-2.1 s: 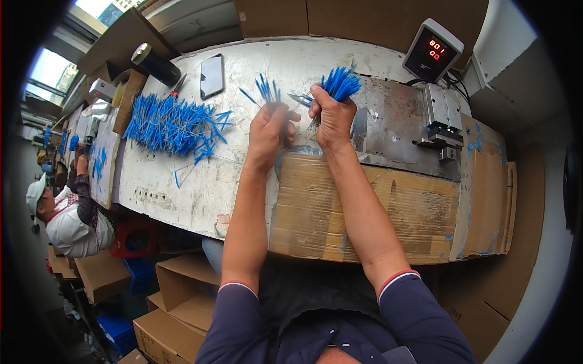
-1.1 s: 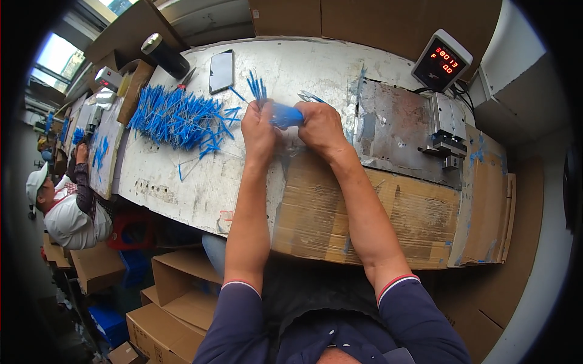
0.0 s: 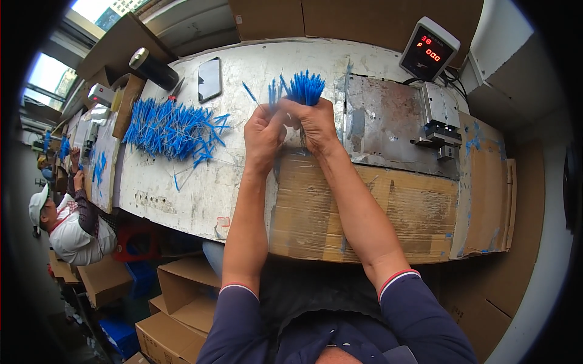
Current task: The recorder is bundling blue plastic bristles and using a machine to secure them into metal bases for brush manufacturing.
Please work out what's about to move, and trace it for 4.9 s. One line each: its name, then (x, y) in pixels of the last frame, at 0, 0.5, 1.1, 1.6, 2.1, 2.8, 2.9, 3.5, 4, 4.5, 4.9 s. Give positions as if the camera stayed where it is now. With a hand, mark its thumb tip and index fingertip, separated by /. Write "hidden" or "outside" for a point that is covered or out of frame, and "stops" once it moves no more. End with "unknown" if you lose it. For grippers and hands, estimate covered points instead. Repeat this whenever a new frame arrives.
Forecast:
large bundle of blue bristles: (306, 95) (313, 94) (339, 84) (279, 114) (303, 93) (286, 101) (288, 101) (295, 101) (286, 108) (297, 145) (350, 146)
small bunch of blue bristles: (275, 94) (273, 95) (254, 101) (265, 97) (240, 99) (259, 96) (261, 96) hidden hidden hidden hidden
left hand: (283, 111)/(283, 109) (284, 109)/(288, 107) (267, 107)/(273, 108) (274, 114)/(280, 121) (253, 105)/(267, 100) (267, 106)/(279, 96) (269, 106)/(281, 94) (245, 102)/(258, 83) (268, 96)/(271, 79) (303, 144)/(300, 108) (296, 170)/(288, 148)
right hand: (283, 102)/(286, 103) (289, 99)/(291, 100) (318, 81)/(316, 82) (285, 114)/(284, 112) (281, 104)/(283, 100) (272, 122)/(270, 111) (275, 121)/(271, 110) (278, 120)/(275, 106) (272, 131)/(268, 119) (275, 159)/(273, 147) (324, 162)/(324, 152)

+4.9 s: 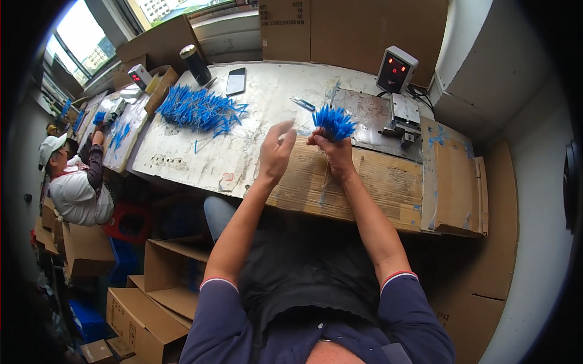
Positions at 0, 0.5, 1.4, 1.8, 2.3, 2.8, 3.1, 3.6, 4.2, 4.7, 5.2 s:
large bundle of blue bristles: (333, 127) (311, 142) (294, 130) (276, 121) (254, 123) (277, 133) (278, 129) (269, 121) (238, 131) (240, 135) (292, 131)
left hand: (293, 130)/(290, 121) (327, 155)/(327, 141) (309, 138)/(314, 139) (294, 126)/(299, 127) (272, 123)/(277, 123) (296, 137)/(300, 135) (296, 133)/(300, 131) (253, 130)/(252, 130) (235, 127)/(231, 125) (232, 128)/(232, 128) (307, 136)/(309, 130)
right hand: (314, 137)/(314, 130) (306, 159)/(300, 152) (334, 124)/(324, 126) (314, 140)/(314, 144) (310, 151)/(313, 153) (306, 151)/(308, 151) (315, 140)/(316, 141) (317, 141)/(317, 143) (311, 144)/(312, 145) (310, 145)/(311, 146) (301, 152)/(298, 141)

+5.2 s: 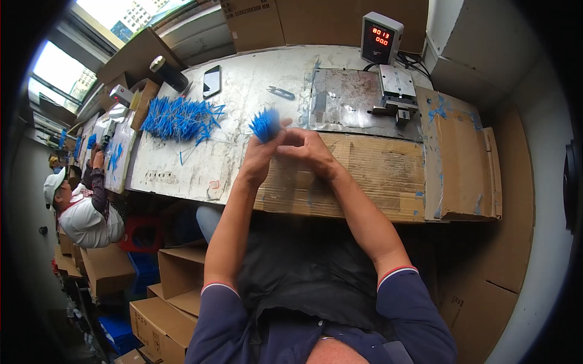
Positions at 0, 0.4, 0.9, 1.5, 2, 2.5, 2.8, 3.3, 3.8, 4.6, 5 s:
large bundle of blue bristles: (267, 128) (278, 131) (288, 125) (295, 124) (305, 121) (310, 121) (289, 115) (256, 120) (262, 114) (259, 119) (238, 141)
left hand: (283, 132)/(286, 123) (294, 137)/(299, 127) (281, 129)/(285, 125) (282, 128)/(284, 131) (283, 127)/(286, 123) (218, 140)/(216, 136) (223, 135)/(218, 138) (244, 138)/(240, 133) (248, 133)/(245, 124) (173, 162)/(171, 158) (226, 148)/(227, 138)
right hand: (277, 151)/(275, 138) (282, 156)/(276, 148) (284, 145)/(281, 143) (289, 139)/(282, 136) (296, 137)/(292, 128) (296, 135)/(297, 127) (273, 130)/(275, 127) (246, 135)/(247, 131) (251, 126)/(251, 124) (247, 133)/(247, 130) (237, 143)/(234, 142)

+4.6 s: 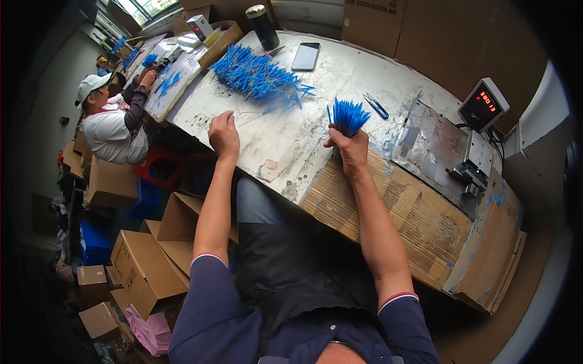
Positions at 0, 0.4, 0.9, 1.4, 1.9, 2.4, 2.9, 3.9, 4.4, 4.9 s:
large bundle of blue bristles: (348, 122) (319, 134) (355, 119) (350, 120) (350, 120) (371, 117) (383, 121) (375, 120) (377, 120) (387, 122)
left hand: (235, 118)/(234, 113) (303, 134)/(309, 126) (262, 117)/(261, 110) (331, 118)/(335, 119) (299, 104)/(292, 96) (316, 125)/(313, 118) (307, 114)/(312, 107) (342, 115)/(348, 112) (307, 106)/(310, 102) (331, 116)/(336, 113)
right hand: (331, 130)/(330, 126) (318, 136)/(315, 133) (339, 124)/(339, 123) (334, 126)/(335, 120) (334, 126)/(336, 120) (353, 119)/(355, 114) (365, 120)/(366, 115) (360, 123)/(357, 120) (358, 123)/(360, 116) (370, 123)/(370, 117)

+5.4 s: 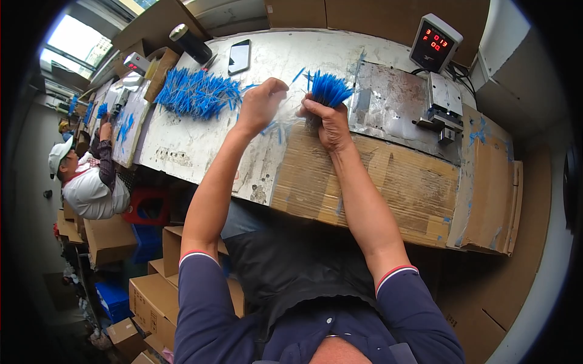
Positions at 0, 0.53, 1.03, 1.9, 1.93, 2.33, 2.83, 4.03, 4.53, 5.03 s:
large bundle of blue bristles: (328, 95) (323, 95) (327, 93) (320, 91) (324, 91) (325, 92) (315, 95) stops
left hand: (284, 93)/(284, 89) (294, 107)/(295, 105) (268, 119)/(258, 121) (259, 111)/(250, 107) (262, 115)/(252, 112) (267, 114)/(259, 119) (277, 103)/(273, 103) (282, 125)/(269, 126) (264, 134)/(258, 131) (251, 133)/(251, 130)
right hand: (307, 102)/(309, 94) (304, 102)/(306, 96) (311, 98)/(309, 95) (303, 99)/(302, 98) (305, 99)/(304, 96) (307, 99)/(307, 94) (299, 105)/(298, 99) stops

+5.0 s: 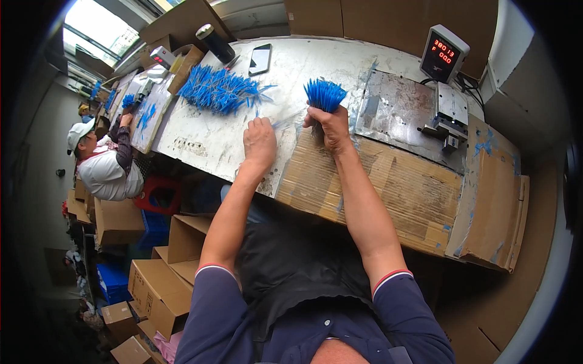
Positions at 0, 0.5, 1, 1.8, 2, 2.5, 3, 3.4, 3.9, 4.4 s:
large bundle of blue bristles: (324, 99) (316, 101) (317, 104) (316, 107) (314, 107) (322, 104) (340, 130) (358, 152) (378, 166) (419, 161)
left hand: (266, 130)/(266, 128) (257, 115)/(262, 112) (291, 101)/(293, 96) (299, 92)/(302, 80) (270, 85)/(280, 76) (272, 122)/(281, 124) (286, 119)/(288, 121) (339, 151)/(344, 148) (359, 160)/(356, 160) (370, 162)/(370, 155)
right hand: (310, 109)/(310, 103) (304, 109)/(304, 103) (299, 115)/(298, 108) (297, 120)/(296, 114) (297, 120)/(298, 111) (304, 112)/(304, 105) (324, 140)/(327, 137) (341, 167)/(344, 162) (354, 174)/(355, 164) (394, 165)/(397, 160)

